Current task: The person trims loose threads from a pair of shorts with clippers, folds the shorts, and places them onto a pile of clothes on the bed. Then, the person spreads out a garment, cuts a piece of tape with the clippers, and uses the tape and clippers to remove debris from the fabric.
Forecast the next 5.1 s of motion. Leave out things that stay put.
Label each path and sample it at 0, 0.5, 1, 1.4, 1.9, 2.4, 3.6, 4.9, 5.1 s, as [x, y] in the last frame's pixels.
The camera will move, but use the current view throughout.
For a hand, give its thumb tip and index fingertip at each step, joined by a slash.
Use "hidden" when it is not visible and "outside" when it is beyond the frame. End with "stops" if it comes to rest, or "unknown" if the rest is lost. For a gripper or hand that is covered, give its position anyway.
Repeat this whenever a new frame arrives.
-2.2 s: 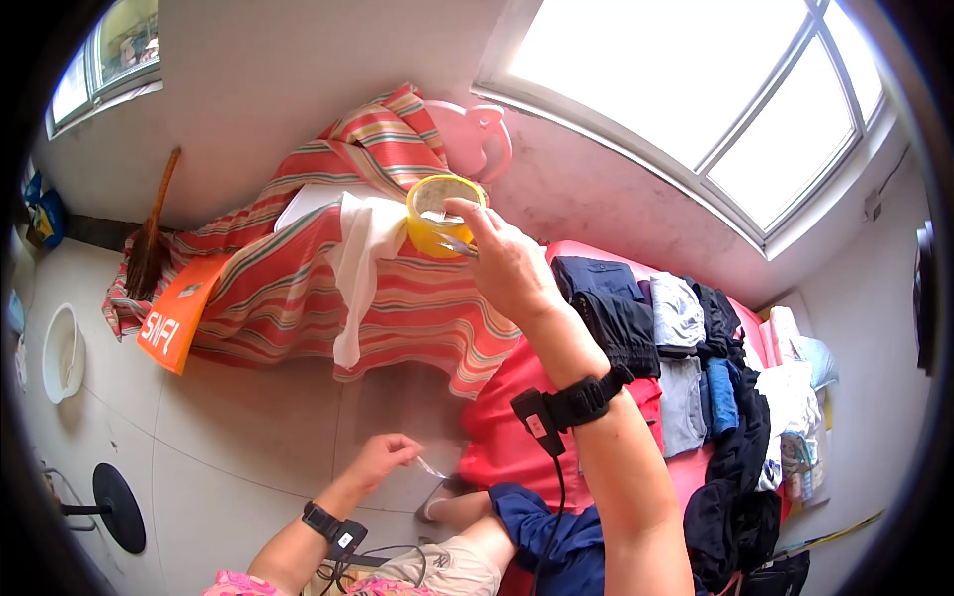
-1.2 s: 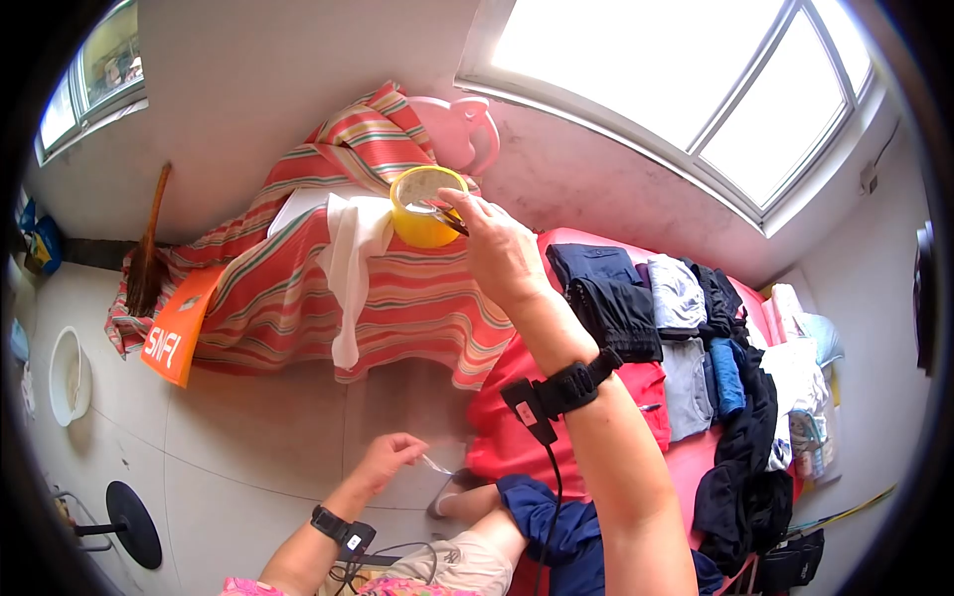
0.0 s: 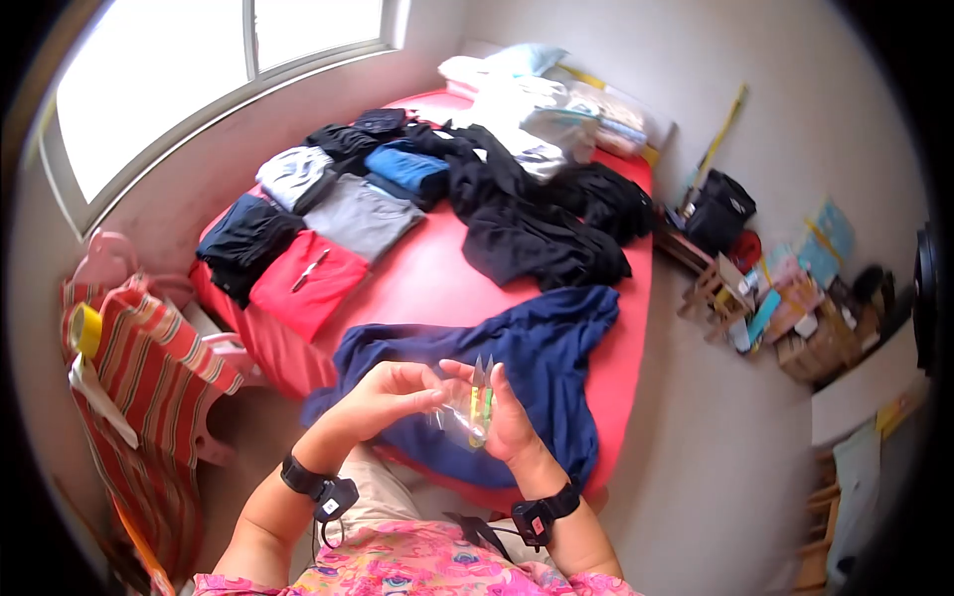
yellow-green thread clippers: [480, 399] [553, 427] [524, 421] [512, 418] [498, 410] [497, 382] [526, 441] [524, 427] [580, 418]
piece of clear tape: [456, 413] [525, 434] [484, 444] [461, 435] [446, 408] [446, 387] [481, 434] [522, 419] [569, 403]
left hand: [437, 397]/[438, 402] [516, 416]/[510, 418] [478, 431]/[476, 427] [455, 417]/[452, 420] [432, 392]/[423, 396] [430, 375]/[424, 372] [451, 415]/[453, 409] [418, 362]/[418, 332] [417, 363]/[417, 333]
right hand: [497, 363]/[447, 364] [544, 410]/[533, 391] [497, 430]/[501, 417] [480, 428]/[477, 417] [466, 422]/[464, 407] [461, 382]/[471, 385] [505, 438]/[512, 442] [534, 428]/[533, 425] [576, 407]/[577, 412]

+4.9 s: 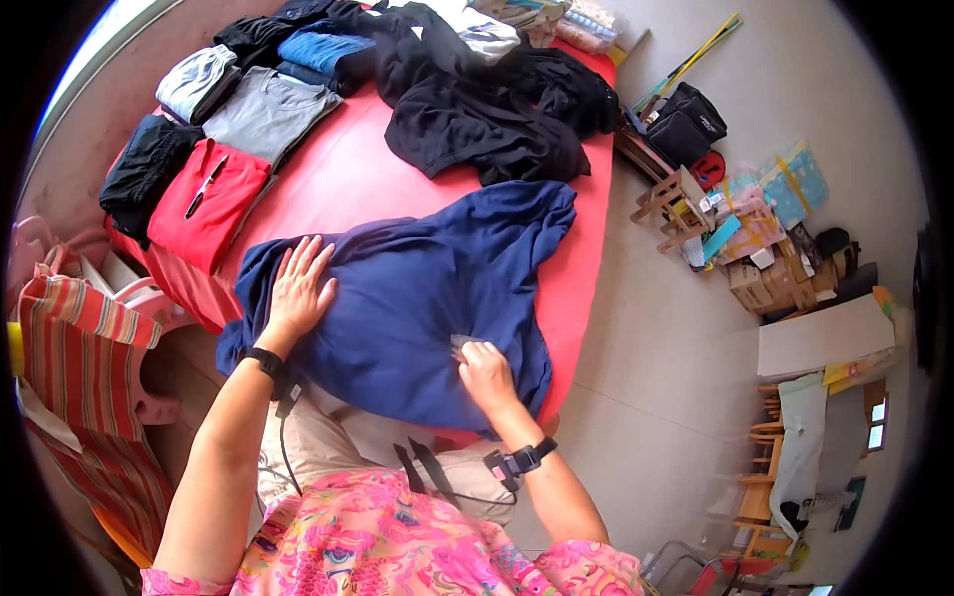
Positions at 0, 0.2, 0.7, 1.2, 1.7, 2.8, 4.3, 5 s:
yellow-green thread clippers: [464, 353] [530, 344] [515, 349] [507, 370] hidden hidden [587, 277] [517, 319]
piece of clear tape: [461, 343] [517, 326] [505, 336] [505, 358] [586, 344] [505, 247] [569, 266] [521, 302]
right hand: [474, 354]/[474, 351] [525, 330]/[526, 337] [515, 343]/[514, 345] [514, 366]/[513, 364] [577, 358]/[579, 355] [510, 267]/[511, 262] [565, 268]/[564, 270] [521, 325]/[523, 316]

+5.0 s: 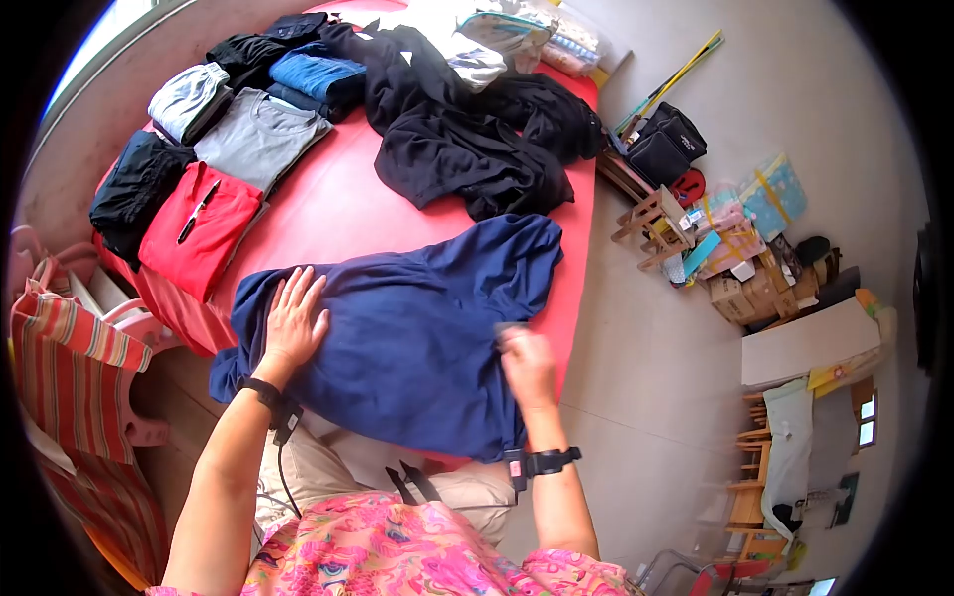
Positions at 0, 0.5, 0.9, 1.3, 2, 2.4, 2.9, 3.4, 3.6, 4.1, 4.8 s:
yellow-green thread clippers: [505, 346] [583, 380] [495, 396] [443, 378] [432, 369] [424, 372] [382, 334] [369, 355] [374, 353] [407, 368] [420, 380]
piece of clear tape: [508, 329] [590, 342] [468, 373] [405, 366] [365, 348] [334, 332] [342, 329] [351, 329] [351, 332] [387, 352] [388, 360]
right hand: [509, 351]/[511, 343] [582, 356]/[587, 358] [486, 386]/[489, 385] [413, 368]/[415, 369] [401, 369]/[399, 355] [395, 359]/[394, 343] [347, 331]/[353, 342] [346, 329]/[343, 339] [349, 327]/[343, 336] [386, 345]/[378, 351] [398, 364]/[387, 362]

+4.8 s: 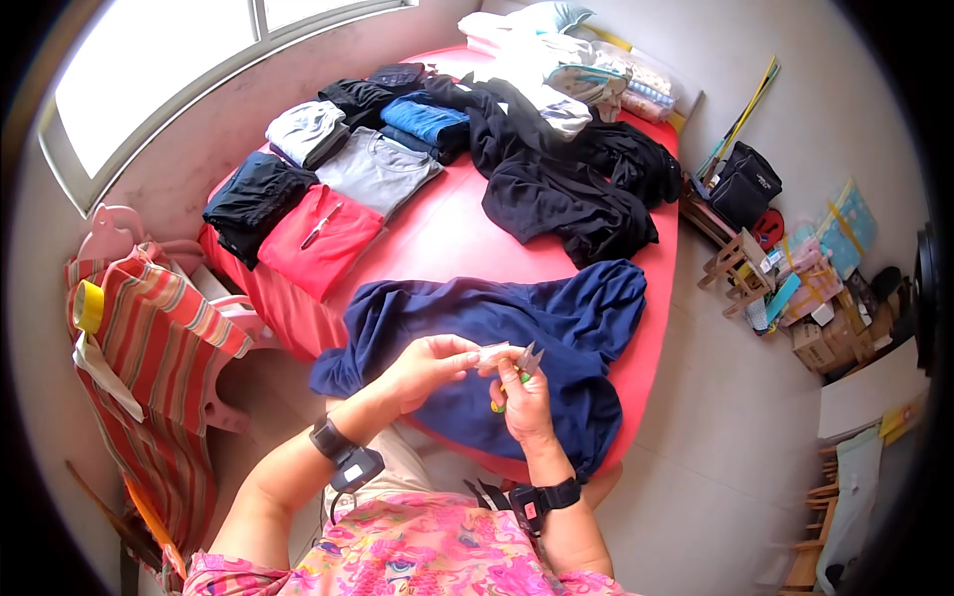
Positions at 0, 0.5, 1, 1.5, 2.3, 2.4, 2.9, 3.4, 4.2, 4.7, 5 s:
yellow-green thread clippers: [517, 375] [495, 407] [490, 409] [483, 357] [425, 326] [410, 360] [437, 358] [451, 380] [457, 340] [474, 340] [484, 345]
piece of clear tape: [492, 356] [457, 394] [457, 406] [470, 339] [409, 305] [404, 349] [429, 349] [445, 371] [440, 318] [457, 319] [460, 334]
left hand: [475, 356]/[481, 355] [434, 381]/[426, 382] [449, 407]/[445, 405] [402, 318]/[411, 300] [399, 313]/[408, 289] [400, 314]/[409, 290] [407, 323]/[409, 291] [403, 323]/[409, 290] [428, 376]/[443, 308] [424, 376]/[443, 307] unknown
right hand: [500, 360]/[491, 357] [472, 406]/[473, 402] [458, 410]/[457, 407] [481, 350]/[477, 343] [420, 320]/[416, 315] [416, 347]/[410, 342] [444, 343]/[440, 337] [464, 369]/[456, 361] [448, 335]/[444, 325] [464, 335]/[459, 327] [468, 342]/[469, 337]

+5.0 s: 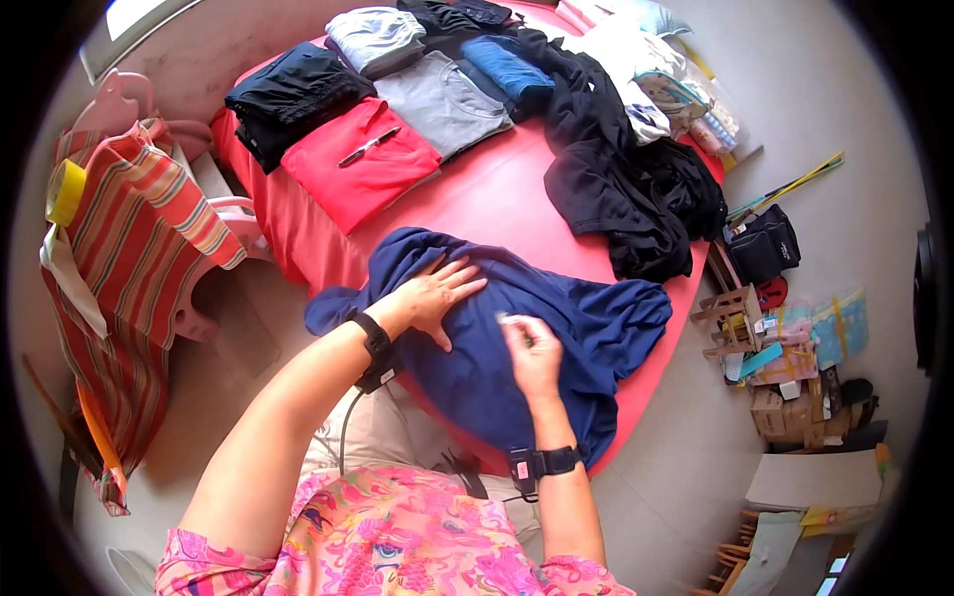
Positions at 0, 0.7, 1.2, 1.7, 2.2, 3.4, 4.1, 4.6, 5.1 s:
yellow-green thread clippers: [525, 337] [553, 357] [557, 362] [598, 389] [537, 339] [564, 305] [592, 308] [570, 326] [566, 335]
piece of clear tape: [502, 317] [543, 324] [549, 332] [589, 366] [533, 321] [548, 294] [586, 297] [568, 318] [565, 326]
right hand: [508, 328]/[511, 324] [535, 344]/[538, 334] [540, 349]/[541, 343] [581, 371]/[582, 370] [533, 340]/[537, 331] [558, 297]/[558, 296] [582, 309]/[585, 311] [579, 316]/[585, 314] [568, 328]/[572, 327]

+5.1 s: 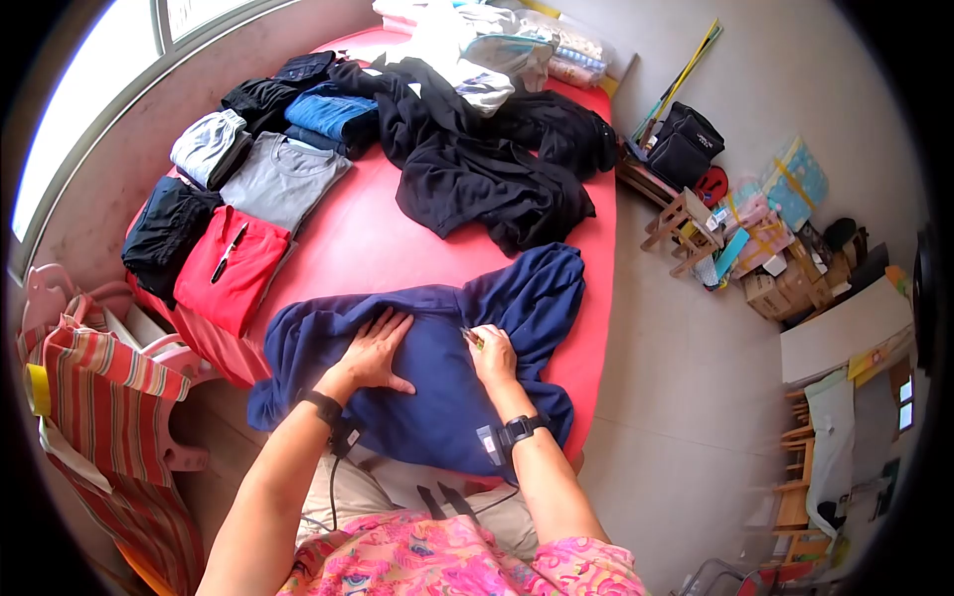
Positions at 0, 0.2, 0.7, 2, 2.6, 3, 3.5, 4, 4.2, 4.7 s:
yellow-green thread clippers: [473, 338] [525, 310] [527, 298] [502, 324] [457, 307] [488, 322] [485, 386] [441, 407] [441, 401] [460, 411]
piece of clear tape: [468, 331] [510, 298] [515, 283] [483, 314] [442, 293] [470, 303] [468, 367] [430, 389] [424, 396] [437, 405]
right hand: [471, 331]/[477, 328] [512, 299]/[511, 302] [507, 291]/[510, 291] [485, 319]/[486, 320] [445, 300]/[449, 299] [469, 320]/[470, 314] [469, 384]/[468, 375] [443, 401]/[435, 393] [435, 398]/[433, 390] [448, 404]/[447, 399]

